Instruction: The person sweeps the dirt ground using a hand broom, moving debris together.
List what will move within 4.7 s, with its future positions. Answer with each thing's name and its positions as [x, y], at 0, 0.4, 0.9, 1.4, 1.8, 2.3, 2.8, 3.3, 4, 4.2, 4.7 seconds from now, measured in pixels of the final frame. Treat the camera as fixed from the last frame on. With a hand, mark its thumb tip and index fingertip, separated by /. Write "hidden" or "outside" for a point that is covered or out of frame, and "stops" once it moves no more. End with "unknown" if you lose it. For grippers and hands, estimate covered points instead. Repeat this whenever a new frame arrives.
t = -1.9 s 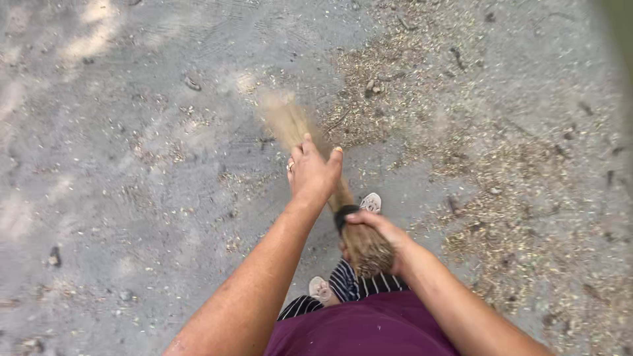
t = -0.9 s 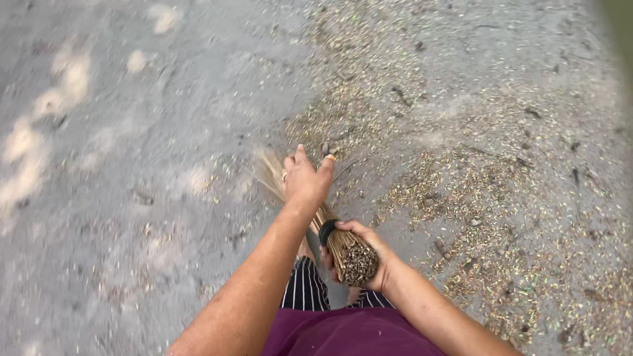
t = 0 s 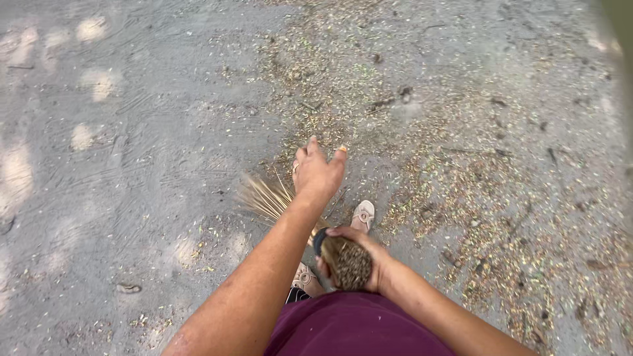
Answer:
straw hand broom with black band: [316, 235] [389, 129] [336, 129] [351, 42] [278, 48] outside outside outside outside outside outside
left hand: [342, 154]/[309, 138] [345, 96]/[312, 90] [338, 67]/[306, 60] [313, 35]/[285, 31] outside outside outside outside outside outside outside
right hand: [333, 232]/[324, 248] [391, 148]/[382, 156] [355, 134]/[350, 146] [343, 68]/[335, 82] [294, 47]/[287, 59] outside/[290, 1] outside outside outside outside outside

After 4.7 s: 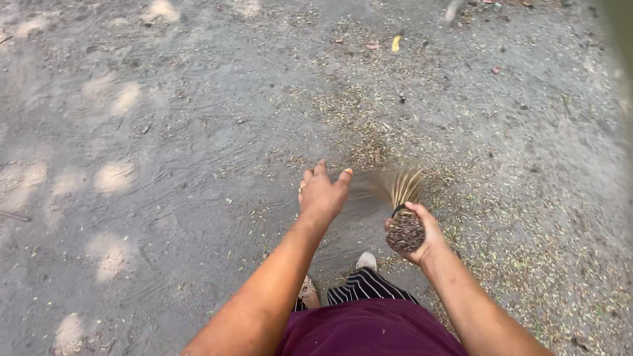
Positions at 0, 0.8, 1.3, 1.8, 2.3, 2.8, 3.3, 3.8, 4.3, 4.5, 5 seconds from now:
straw hand broom with black band: [405, 206] [431, 133] [363, 81] [390, 74] [345, 22] [436, 18] outside outside outside outside outside
left hand: [349, 174]/[318, 161] [390, 83]/[362, 73] [367, 59]/[340, 52] [349, 13]/[333, 8] outside outside outside outside outside outside outside
right hand: [407, 203]/[398, 212] [446, 138]/[431, 145] [362, 91]/[354, 103] [377, 78]/[374, 87] [354, 23]/[344, 30] [429, 19]/[420, 30] outside outside outside outside outside

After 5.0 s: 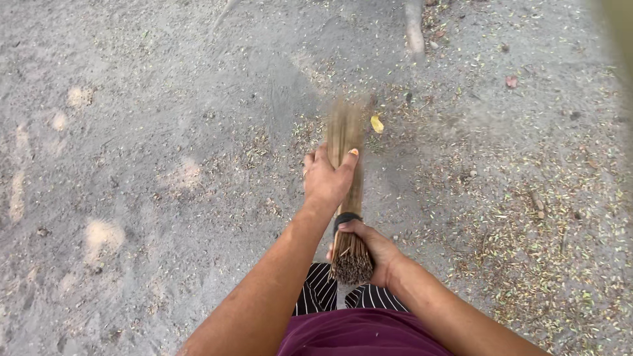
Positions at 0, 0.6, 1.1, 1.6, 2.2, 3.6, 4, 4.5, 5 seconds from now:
straw hand broom with black band: [349, 200] [347, 156] [190, 157] [299, 128] [327, 81] outside [466, 11] [476, 80] [458, 70]
left hand: [353, 156]/[323, 143] [266, 124]/[244, 117] [204, 107]/[188, 102] [245, 99]/[232, 91] [325, 47]/[306, 39] outside outside [521, 51]/[533, 53] [521, 68]/[537, 62]
right hand: [341, 224]/[337, 234] [334, 173]/[328, 179] [195, 150]/[191, 163] [297, 138]/[293, 143] [351, 82]/[337, 85] outside/[458, 10] [457, 14]/[443, 30] [454, 72]/[446, 84] [442, 70]/[428, 68]

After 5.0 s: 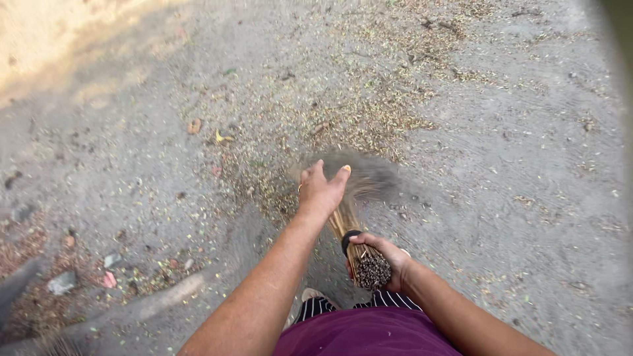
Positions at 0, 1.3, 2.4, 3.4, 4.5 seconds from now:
straw hand broom with black band: [346, 223] [387, 94] outside outside outside
left hand: [347, 168]/[316, 160] [414, 53]/[385, 46] outside outside outside
right hand: [355, 238]/[349, 254] [397, 99]/[384, 113] outside/[560, 8] outside outside

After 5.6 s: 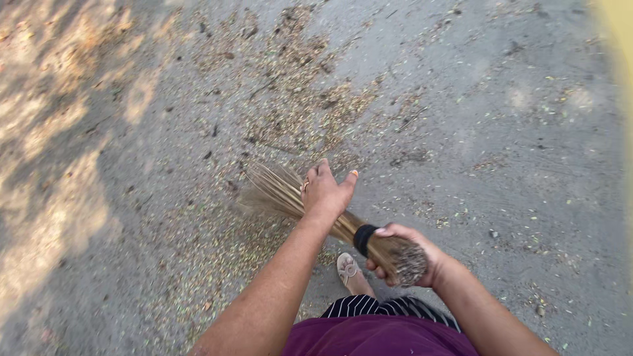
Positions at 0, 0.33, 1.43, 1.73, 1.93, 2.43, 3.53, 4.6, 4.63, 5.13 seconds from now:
straw hand broom with black band: [344, 225] [444, 143] [472, 32] [401, 72] [335, 72] outside outside outside outside outside
left hand: [356, 175]/[322, 159] [394, 138]/[360, 121] [409, 63]/[378, 57] [357, 52]/[330, 51] [339, 34]/[314, 34] outside outside outside outside outside
right hand: [381, 231]/[368, 251] [468, 163]/[447, 173] [485, 45]/[473, 61] [396, 85]/[392, 95] [350, 74]/[346, 92] outside/[374, 11] outside outside outside outside

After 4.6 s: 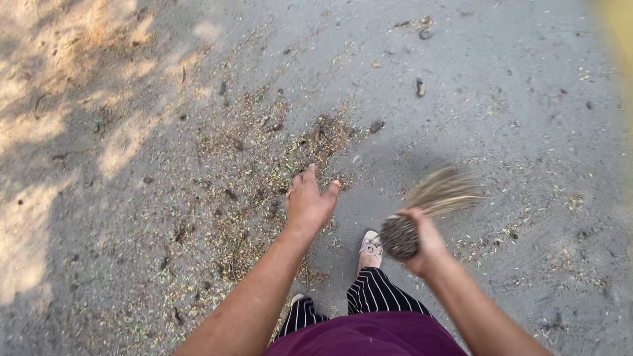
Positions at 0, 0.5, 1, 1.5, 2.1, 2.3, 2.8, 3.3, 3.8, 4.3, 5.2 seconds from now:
straw hand broom with black band: [420, 208] [394, 116] [344, 105] [440, 22] outside outside outside [404, 1] outside [263, 48] [252, 31]
left hand: [336, 189]/[308, 167] [369, 115]/[335, 95] [354, 57]/[328, 44] [436, 16]/outside outside outside outside outside outside [283, 23]/[257, 29] [251, 27]/[229, 36]
right hand: [409, 212]/[399, 216] [434, 132]/[409, 145] [359, 112]/[352, 125] [446, 39]/[433, 53] outside outside outside/[419, 6] [413, 3]/[404, 27] outside/[369, 16] [284, 42]/[280, 59] [259, 20]/[251, 40]

